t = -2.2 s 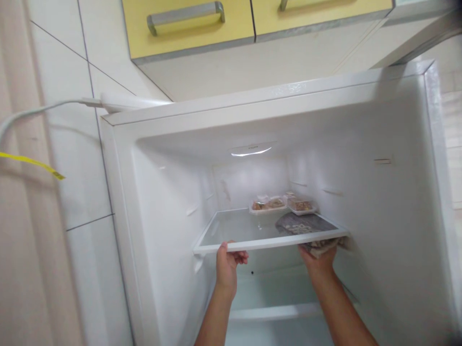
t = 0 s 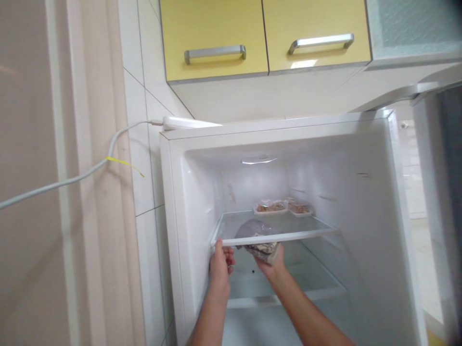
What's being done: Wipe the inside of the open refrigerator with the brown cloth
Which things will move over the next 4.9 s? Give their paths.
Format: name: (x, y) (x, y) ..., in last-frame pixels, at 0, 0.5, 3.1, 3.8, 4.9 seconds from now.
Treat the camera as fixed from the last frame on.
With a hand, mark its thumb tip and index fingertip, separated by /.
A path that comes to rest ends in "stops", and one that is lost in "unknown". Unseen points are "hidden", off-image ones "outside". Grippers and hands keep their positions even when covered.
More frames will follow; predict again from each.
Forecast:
brown patterned cloth: (258, 240) (238, 238) (271, 237) (314, 241) (299, 238)
right hand: (269, 230)/(261, 227) (249, 225)/(238, 224) (284, 227)/(277, 219) (328, 235)/(320, 224) unknown

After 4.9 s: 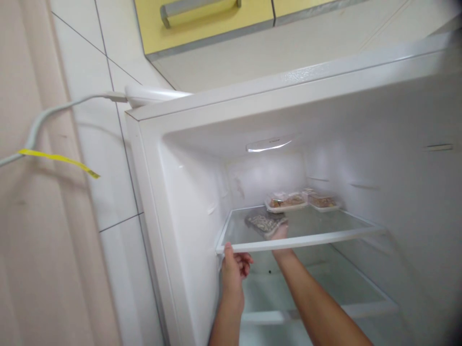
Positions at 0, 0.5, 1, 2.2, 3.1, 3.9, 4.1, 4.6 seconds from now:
brown patterned cloth: (326, 239) (317, 237) (252, 256) (386, 208) (241, 220) (245, 225) (266, 232) (332, 218)
left hand: (227, 241)/(244, 258) (227, 241)/(244, 252) (227, 244)/(237, 249) (227, 243)/(235, 249) (230, 241)/(243, 249) stops

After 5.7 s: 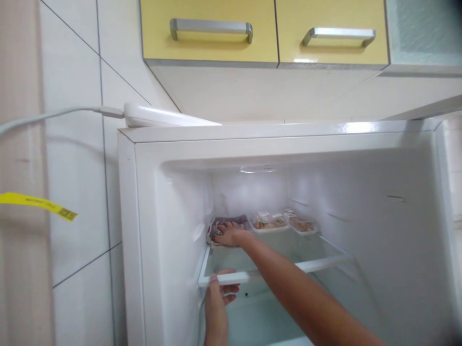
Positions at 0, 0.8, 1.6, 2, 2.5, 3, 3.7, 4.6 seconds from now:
brown patterned cloth: (227, 229) (252, 260) (255, 261) (232, 274) (235, 267) (219, 255) (198, 238) (211, 211)
left hand: (214, 272)/(230, 275) (216, 268)/(228, 283) outside (279, 310)/(277, 284) (250, 293)/(258, 253) unknown
right hand: (212, 238)/(217, 228) (249, 272)/(243, 256) (248, 271)/(244, 267) (232, 245)/(225, 237) (308, 236)/(298, 236) (305, 242)/(300, 247) (312, 249)/(305, 249) (321, 263)/(310, 254)

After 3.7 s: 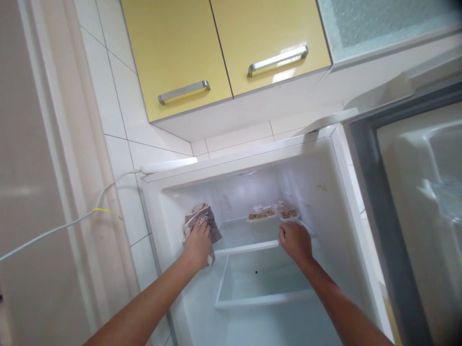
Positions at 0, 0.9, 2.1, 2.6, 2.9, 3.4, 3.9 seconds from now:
brown patterned cloth: (201, 229) (217, 210) (191, 241) (213, 216) (217, 212) (215, 215) (189, 236)
left hand: (205, 261)/(208, 242) (228, 224)/(226, 222) (202, 268)/(205, 252) (222, 236)/(218, 231) (224, 227)/(223, 225) (225, 230)/(222, 227) (199, 261)/(201, 250)
right hand: (284, 232)/(281, 232) (289, 241)/(281, 235) stops

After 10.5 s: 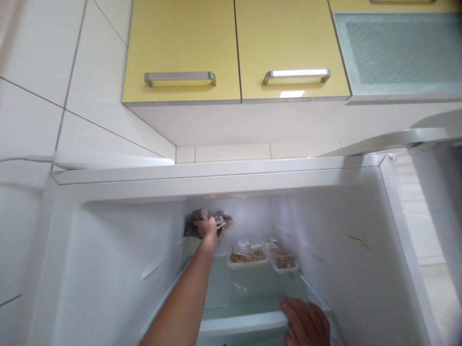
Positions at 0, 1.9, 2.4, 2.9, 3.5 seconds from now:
brown patterned cloth: hidden (205, 219) (239, 211) (248, 209) (205, 229)

